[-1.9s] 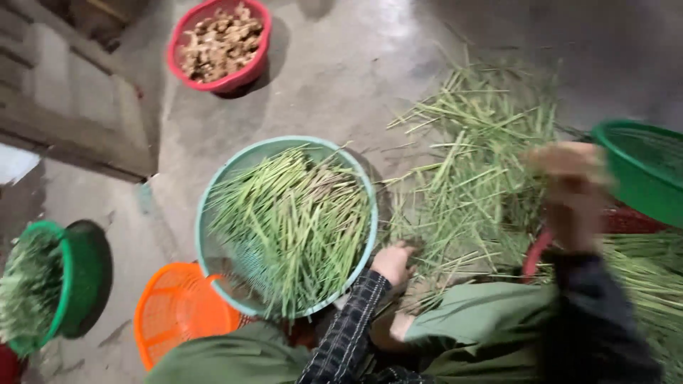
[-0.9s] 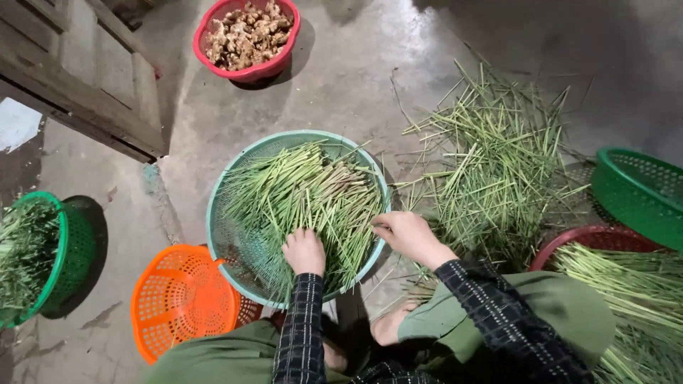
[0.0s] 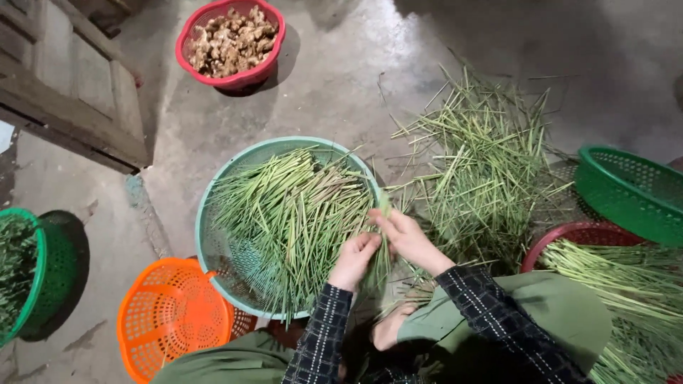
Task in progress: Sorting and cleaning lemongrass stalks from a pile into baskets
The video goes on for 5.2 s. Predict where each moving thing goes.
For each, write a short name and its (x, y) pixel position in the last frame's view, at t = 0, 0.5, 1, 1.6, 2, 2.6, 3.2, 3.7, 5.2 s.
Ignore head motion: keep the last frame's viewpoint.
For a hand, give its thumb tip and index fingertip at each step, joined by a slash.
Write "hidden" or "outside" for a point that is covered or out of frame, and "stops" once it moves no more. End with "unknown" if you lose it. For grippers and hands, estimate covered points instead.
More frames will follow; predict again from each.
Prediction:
bundle of pale green lemongrass stalks: (381, 240) (384, 249) (380, 241) (423, 225) (406, 225) (395, 229) (427, 215) (408, 213) (417, 232)
left hand: (372, 236)/(374, 234) (379, 236)/(362, 213) (376, 240)/(376, 237) (377, 240)/(379, 235) (326, 242)/(316, 242) (323, 229)/(323, 233) (364, 238)/(368, 237) (291, 255)/(278, 258) (357, 240)/(357, 241)
right hand: (377, 217)/(369, 220) (389, 212)/(373, 207) (392, 212)/(383, 216) (409, 205)/(402, 211) (396, 207)/(391, 215) (372, 217)/(370, 213) (421, 186)/(408, 194) (396, 196)/(390, 209) (401, 208)/(395, 209)

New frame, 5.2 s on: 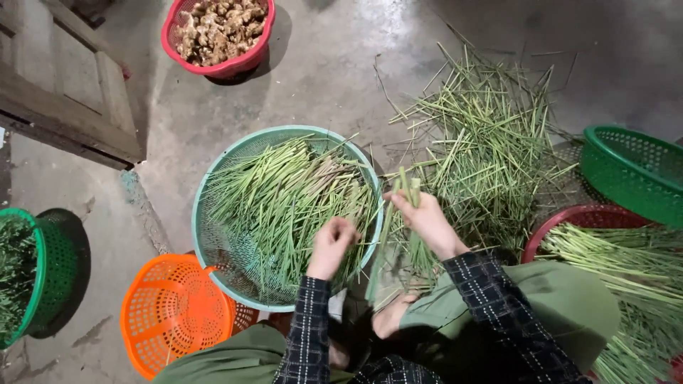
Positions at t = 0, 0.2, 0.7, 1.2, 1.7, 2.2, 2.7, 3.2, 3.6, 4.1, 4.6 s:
bundle of pale green lemongrass stalks: (412, 219) (409, 216) (453, 212) (420, 218) (435, 201) (433, 208) (422, 212) (422, 209) (421, 211) (431, 202) (401, 212)
left hand: (353, 229)/(353, 231) (380, 242)/(374, 236) (370, 235)/(368, 233) (369, 234)/(368, 228) (361, 243)/(350, 234) (348, 218)/(350, 221) (372, 227)/(376, 228) (387, 233)/(388, 230) (376, 228)/(377, 231) (346, 229)/(336, 228) (310, 226)/(309, 223)
right hand: (395, 196)/(390, 197) (388, 199)/(384, 196) (411, 199)/(416, 184) (402, 209)/(404, 203) (424, 182)/(421, 185) (404, 193)/(408, 188) (394, 200)/(397, 200) (396, 198)/(396, 196) (405, 200)/(402, 196) (410, 186)/(408, 191) (378, 204)/(376, 203)

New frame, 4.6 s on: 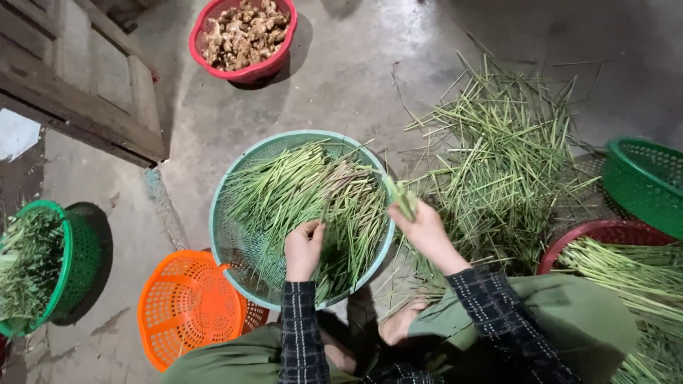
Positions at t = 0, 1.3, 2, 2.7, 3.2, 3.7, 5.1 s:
bundle of pale green lemongrass stalks: (414, 217) (407, 220) (444, 203) (430, 201) (414, 207) (413, 211) (423, 222)
handful of thin lemongrass stalks: hidden hidden (315, 209) (304, 191) (340, 228) (368, 232) (374, 218)
left hand: (324, 227)/(322, 225) (376, 235)/(381, 238) (320, 214)/(310, 207) (303, 198)/(297, 194) (360, 230)/(355, 234) (376, 246)/(379, 242) (385, 231)/(387, 235)
right hand: (391, 207)/(389, 207) (380, 215)/(380, 210) (429, 185)/(425, 188) (408, 189)/(404, 194) (389, 204)/(387, 195) (392, 197)/(390, 197) (398, 221)/(403, 216)

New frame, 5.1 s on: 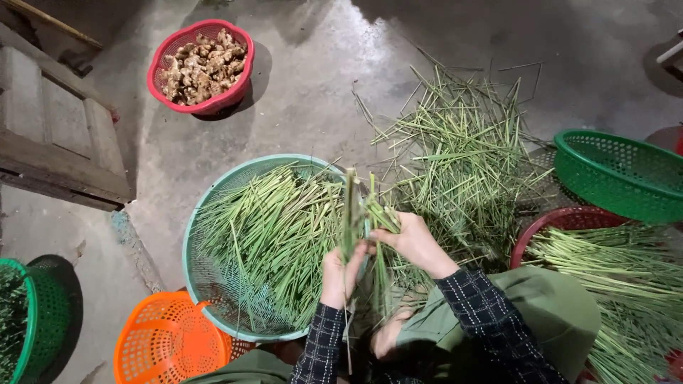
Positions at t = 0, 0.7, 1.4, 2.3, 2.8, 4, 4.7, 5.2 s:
bundle of pale green lemongrass stalks: (397, 233) (422, 217) (407, 218) (425, 201) (395, 215) (411, 200) (418, 211) (425, 191)
handful of thin lemongrass stalks: (349, 235) (358, 229) (371, 245) (397, 272) stops
single leafy lemongrass stalk: hidden hidden hidden hidden (338, 223) (376, 242) (393, 257) hidden
left hand: (362, 245)/(365, 249) (368, 245)/(366, 235) (362, 241)/(392, 249) (316, 226)/(310, 226) (336, 227)/(337, 224) (381, 235)/(379, 236) (391, 242)/(392, 242) (309, 253)/(303, 240)
right hand: (373, 235)/(377, 229) (398, 199)/(395, 202) (377, 220)/(384, 215) (405, 184)/(401, 185) (370, 216)/(371, 209) (395, 201)/(395, 199) (387, 205)/(393, 205) (402, 178)/(400, 183)

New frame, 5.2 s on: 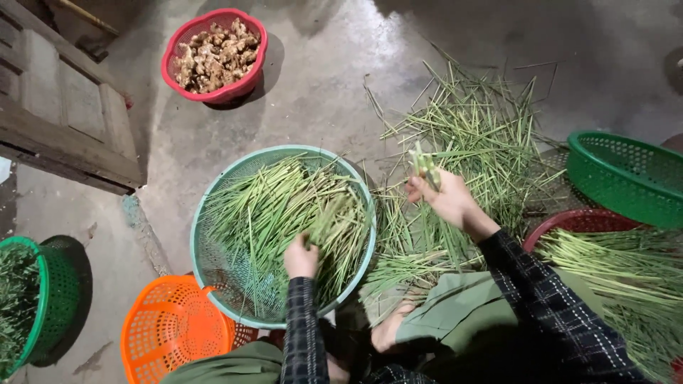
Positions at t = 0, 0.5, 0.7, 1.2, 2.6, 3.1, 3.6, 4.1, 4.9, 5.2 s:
bundle of pale green lemongrass stalks: (435, 190) (384, 216) (356, 212) (377, 173) (402, 189) (414, 193) (409, 189) (398, 207) (415, 193) (401, 201)
small bunch of loose lemongrass stalks: (326, 222) (312, 228) (315, 223) hidden hidden hidden hidden hidden hidden hidden
left hand: (314, 247)/(308, 234) (302, 243)/(295, 230) (312, 254)/(304, 238) (296, 240)/(281, 232) (329, 247)/(322, 248) (361, 222)/(363, 222) (374, 243)/(366, 239) (373, 228)/(377, 232) (340, 227)/(338, 231) (353, 220)/(351, 216)
right hand: (413, 175)/(410, 180) (350, 211)/(352, 204) (328, 215)/(334, 209) (335, 161)/(336, 159) (376, 182)/(376, 181) (374, 202)/(379, 194) (383, 186)/(385, 188) (369, 208)/(375, 210) (385, 175)/(387, 177) (368, 198)/(367, 195)

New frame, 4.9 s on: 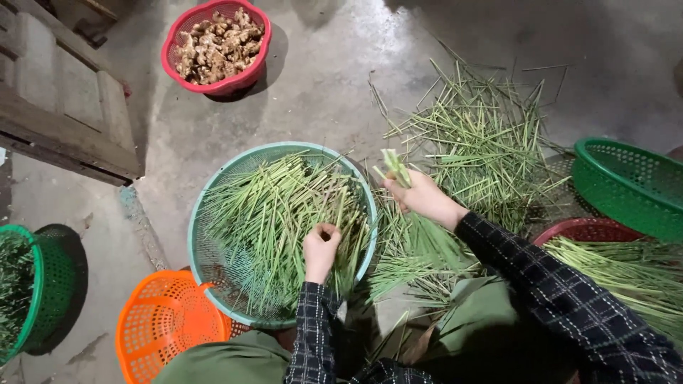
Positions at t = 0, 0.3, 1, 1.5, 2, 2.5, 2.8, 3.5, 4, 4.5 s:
bundle of pale green lemongrass stalks: (416, 203) (402, 210) (425, 181) (416, 198) (404, 191) (422, 185) (396, 202) (443, 165) (418, 176) (407, 175)
left hand: (337, 233)/(335, 236) (352, 228)/(350, 223) (347, 237)/(342, 233) (331, 235)/(326, 236) (360, 227)/(361, 230) (334, 223)/(333, 224) (365, 222)/(361, 216) (311, 228)/(300, 226) (361, 228)/(361, 223) (301, 242)/(291, 234)
right hand: (387, 183)/(388, 186) (367, 207)/(367, 202) (403, 183)/(404, 175) (385, 188)/(388, 191) (381, 196)/(387, 194) (391, 186)/(396, 181) (365, 200)/(365, 193) (413, 155)/(413, 151) (391, 174)/(395, 176) (379, 175)/(387, 179)

